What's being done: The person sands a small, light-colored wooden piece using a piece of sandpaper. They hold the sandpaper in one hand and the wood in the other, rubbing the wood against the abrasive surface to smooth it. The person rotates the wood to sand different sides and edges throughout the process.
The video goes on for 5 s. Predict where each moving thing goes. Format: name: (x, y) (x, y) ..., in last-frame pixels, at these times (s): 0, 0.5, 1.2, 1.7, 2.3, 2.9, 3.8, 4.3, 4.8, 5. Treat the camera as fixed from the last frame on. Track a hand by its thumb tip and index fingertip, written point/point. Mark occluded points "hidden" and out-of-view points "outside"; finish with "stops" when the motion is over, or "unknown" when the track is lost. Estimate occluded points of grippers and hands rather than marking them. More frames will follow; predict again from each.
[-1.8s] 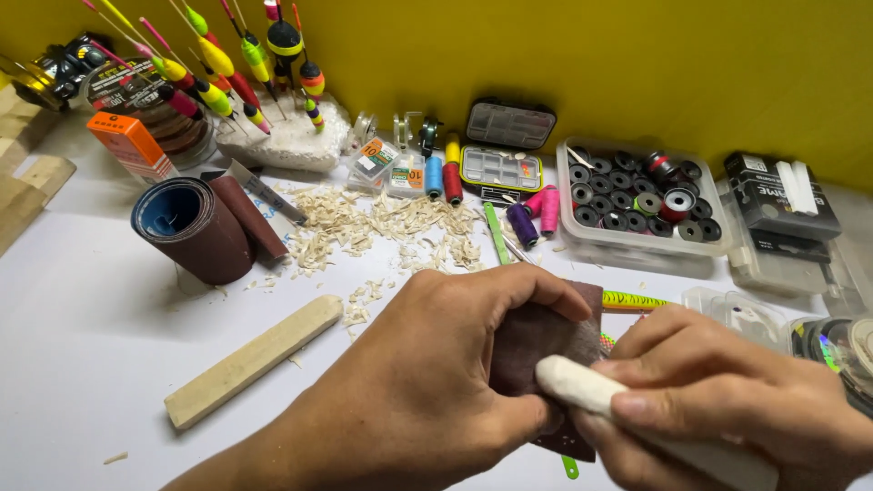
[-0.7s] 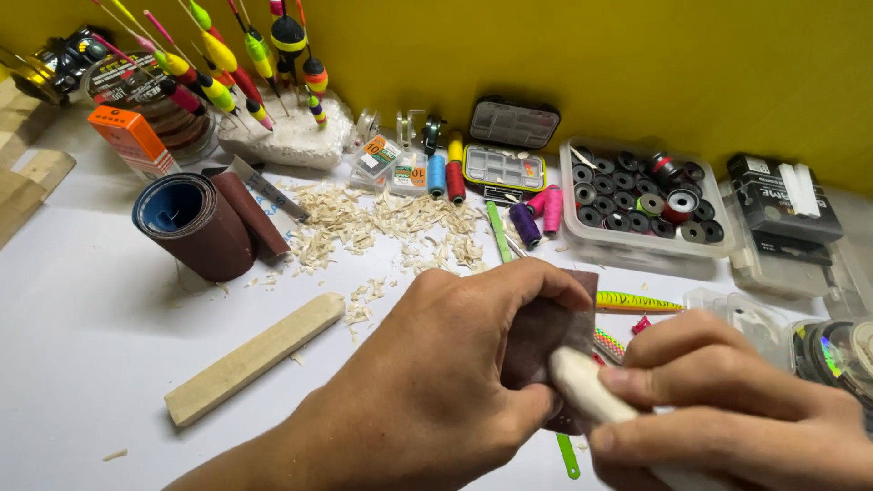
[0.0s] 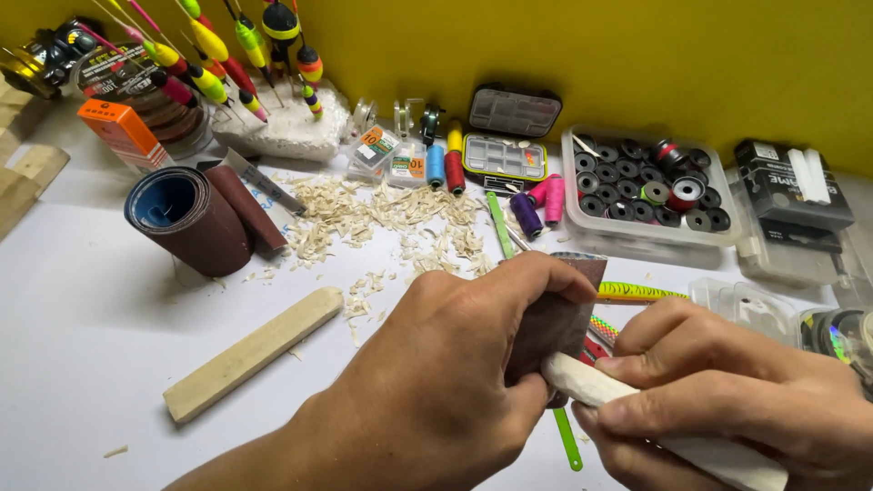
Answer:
carved wooden lure blank: (664, 426) (710, 407) (708, 389) (698, 402) (692, 395) (666, 422) (667, 396) (662, 402) (662, 380) (713, 327)
folded brown sandpaper sheet: (557, 325) (557, 329) (554, 319) (552, 327) (555, 320) (566, 324) (557, 306) (562, 304) (559, 299) (555, 291)
left hand: (525, 372)/(584, 295) (541, 373)/(589, 300) (537, 365)/(582, 289) (536, 369)/(586, 296) (554, 376)/(592, 290) (555, 371)/(600, 297) (524, 362)/(577, 290) (522, 359)/(584, 279) (521, 356)/(578, 289) (531, 340)/(579, 269)
right hand: (595, 439)/(595, 410) (621, 389)/(647, 378) (626, 362)/(664, 362) (617, 377)/(646, 371) (606, 377)/(642, 365) (581, 412)/(610, 394) (591, 393)/(612, 367) (579, 393)/(611, 374) (581, 364)/(613, 354) (646, 322)/(692, 315)

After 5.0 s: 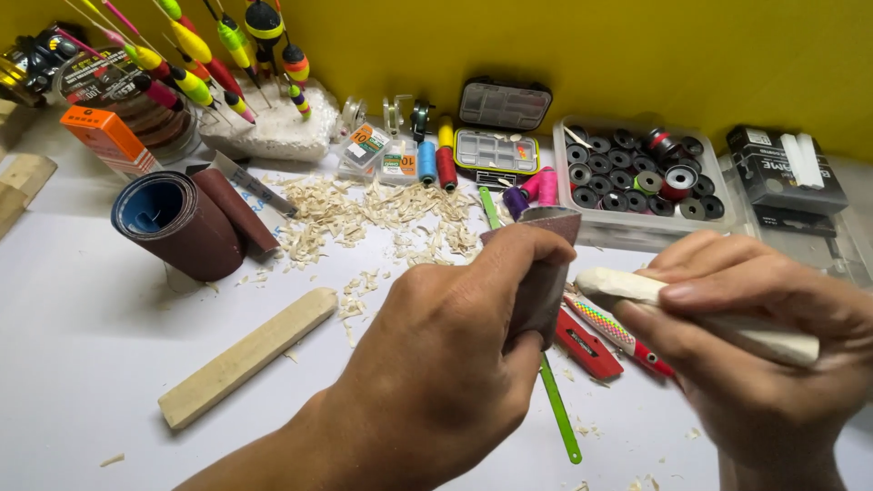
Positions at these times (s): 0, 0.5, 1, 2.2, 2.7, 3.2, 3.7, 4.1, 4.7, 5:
carved wooden lure blank: (698, 315) (616, 283) (609, 296) (617, 275) (647, 260) (658, 268) (647, 269) (608, 312) (641, 269) (643, 274)
folded brown sandpaper sheet: (539, 284) (542, 281) (547, 254) (539, 267) (536, 274) (538, 281) (536, 277) (542, 273) (533, 278) (535, 278)
left hand: (517, 334)/(562, 261) (598, 332)/(597, 258) (593, 319)/(614, 261) (528, 308)/(573, 212) (540, 316)/(580, 215) (534, 323)/(590, 217) (523, 324)/(581, 214) (521, 321)/(579, 217) (521, 326)/(577, 215) (528, 322)/(581, 218)
right hand: (633, 312)/(678, 303) (628, 313)/(627, 270) (652, 288)/(603, 266) (595, 274)/(591, 251) (611, 254)/(614, 240) (610, 258)/(611, 243) (599, 265)/(597, 250) (569, 328)/(551, 300) (586, 260)/(592, 248) (614, 258)/(589, 252)

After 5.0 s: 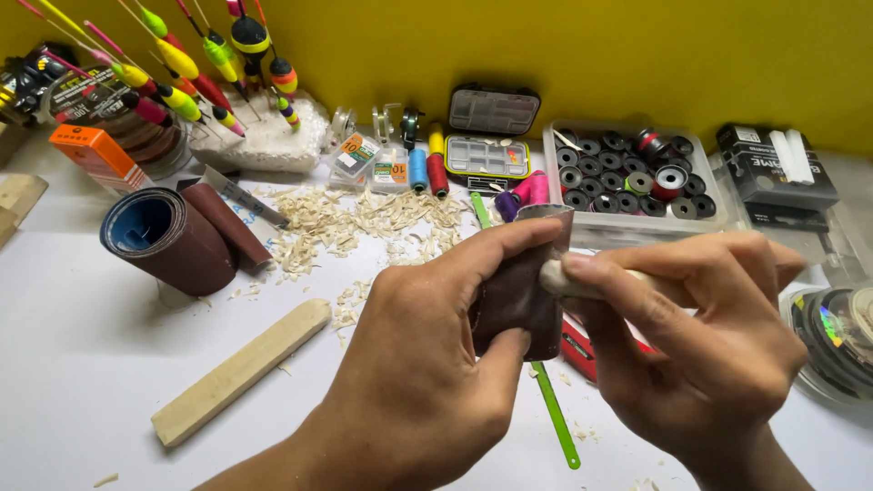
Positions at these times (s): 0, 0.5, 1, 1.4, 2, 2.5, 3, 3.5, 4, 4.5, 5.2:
carved wooden lure blank: (628, 281) (627, 292) (609, 311) (613, 305) (587, 339) (593, 328) (612, 311) (625, 292) (629, 295) (626, 285) (593, 338)
folded brown sandpaper sheet: (520, 288) (528, 298) (529, 291) (522, 291) (528, 296) (534, 296) (526, 306) (520, 304) (519, 301) (513, 294) (526, 297)
left hand: (513, 333)/(562, 227) (519, 346)/(574, 236) (515, 346)/(572, 230) (514, 343)/(567, 237) (504, 343)/(563, 242) (501, 353)/(573, 243) (511, 351)/(567, 247) (505, 350)/(560, 241) (505, 349)/(557, 234) (497, 343)/(553, 228) (507, 338)/(565, 242)
right hand: (598, 265)/(572, 259) (597, 291)/(572, 271) (566, 330)/(542, 302) (575, 322)/(556, 289) (535, 331)/(519, 322) (556, 328)/(533, 313) (573, 293)/(561, 291) (586, 274)/(578, 271) (592, 275)/(580, 271) (594, 274)/(581, 262) (540, 331)/(529, 321)

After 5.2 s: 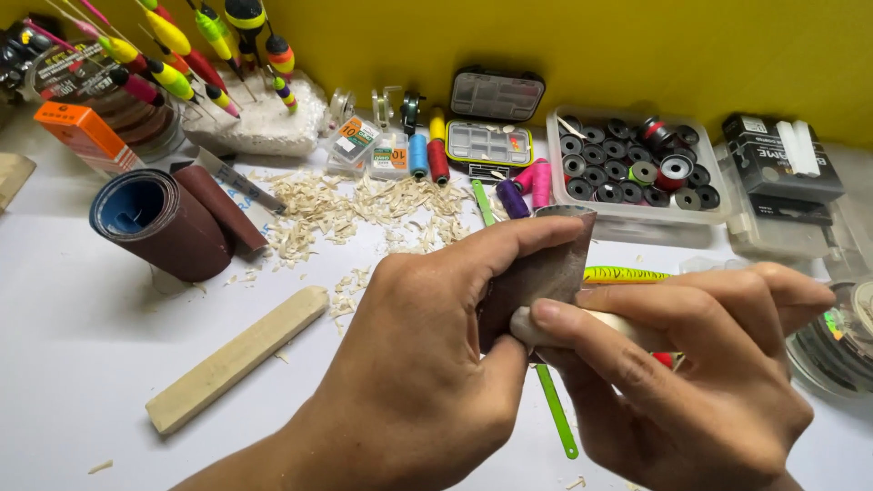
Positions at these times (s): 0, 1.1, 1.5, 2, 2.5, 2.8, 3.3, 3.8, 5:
carved wooden lure blank: (603, 326) (601, 321) (625, 270) (638, 284) (612, 306) (633, 280) (629, 285) (612, 313) (620, 286)
folded brown sandpaper sheet: (535, 282) (531, 273) (539, 286) (536, 279) (531, 277) (523, 275) (517, 270) (518, 275) (519, 280)
left hand: (514, 325)/(577, 226) (504, 326)/(576, 218) (519, 331)/(587, 219) (519, 327)/(588, 217) (506, 331)/(580, 215) (505, 325)/(571, 209) (501, 321)/(568, 203) (505, 319)/(571, 209) (498, 326)/(572, 219)
right hand: (548, 318)/(537, 307) (558, 303)/(543, 298) (624, 254)/(622, 246) (588, 289)/(592, 265) (567, 292)/(561, 282) (588, 276)/(587, 255) (591, 275)/(583, 266) (562, 303)/(561, 287) (579, 276)/(578, 261)

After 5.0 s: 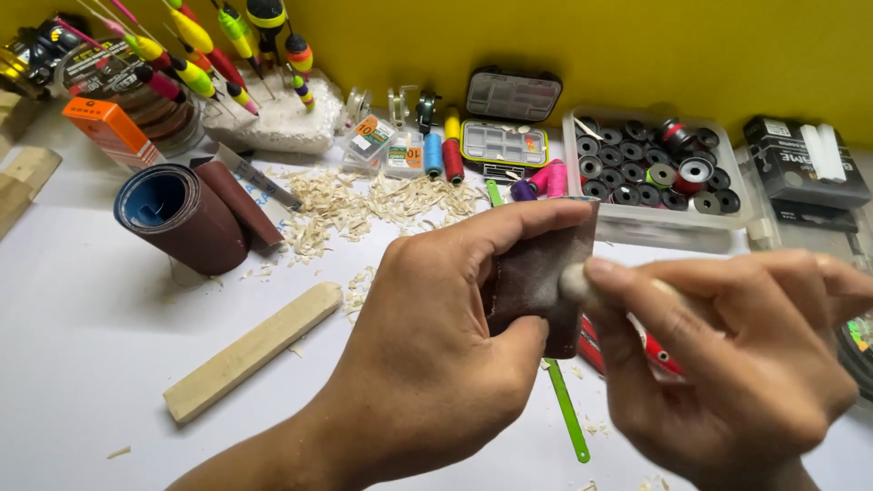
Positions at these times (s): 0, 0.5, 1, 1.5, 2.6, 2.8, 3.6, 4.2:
carved wooden lure blank: (641, 288) (622, 268) (628, 264) (631, 258) (614, 264) (610, 275) (620, 266) (637, 322)
left hand: (516, 325)/(593, 219) (522, 320)/(593, 207) (532, 326)/(605, 206) (533, 329)/(602, 211) (516, 327)/(593, 216) (522, 318)/(595, 207) (522, 331)/(604, 219) (538, 325)/(611, 216)
right hand: (599, 277)/(598, 262) (614, 265)/(621, 241) (628, 254)/(634, 240) (630, 248)/(641, 233) (614, 245)/(626, 235) (610, 262)/(617, 248) (619, 257)/(633, 241) (587, 299)/(581, 289)

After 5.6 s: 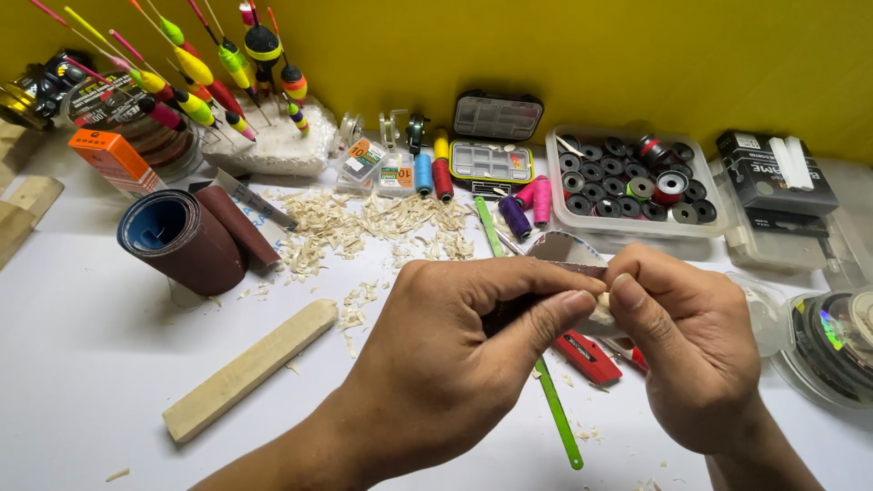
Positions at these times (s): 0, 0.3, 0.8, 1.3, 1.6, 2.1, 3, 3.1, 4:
carved wooden lure blank: (606, 308) (594, 320) (572, 306) (533, 339) (514, 324) (496, 329) (470, 347) (470, 346) (476, 361)
folded brown sandpaper sheet: (552, 280) (540, 317) (523, 316) (537, 352) (559, 324) (549, 287) (515, 303) (515, 300) (519, 308)
left hand: (585, 301)/(607, 298) (611, 359)/(618, 298) (544, 337)/(542, 291) (504, 361)/(500, 321) (496, 351)/(482, 320) (498, 367)/(492, 309) (490, 354)/(484, 314) (488, 358)/(480, 317) (493, 370)/(470, 335)
right hand: (623, 281)/(620, 329) (615, 266)/(598, 263) (650, 243)/(561, 234) (581, 299)/(543, 283) (602, 296)/(588, 296) (558, 345)/(555, 339) (531, 387)/(531, 356) (504, 389)/(515, 326) (524, 376)/(494, 346)

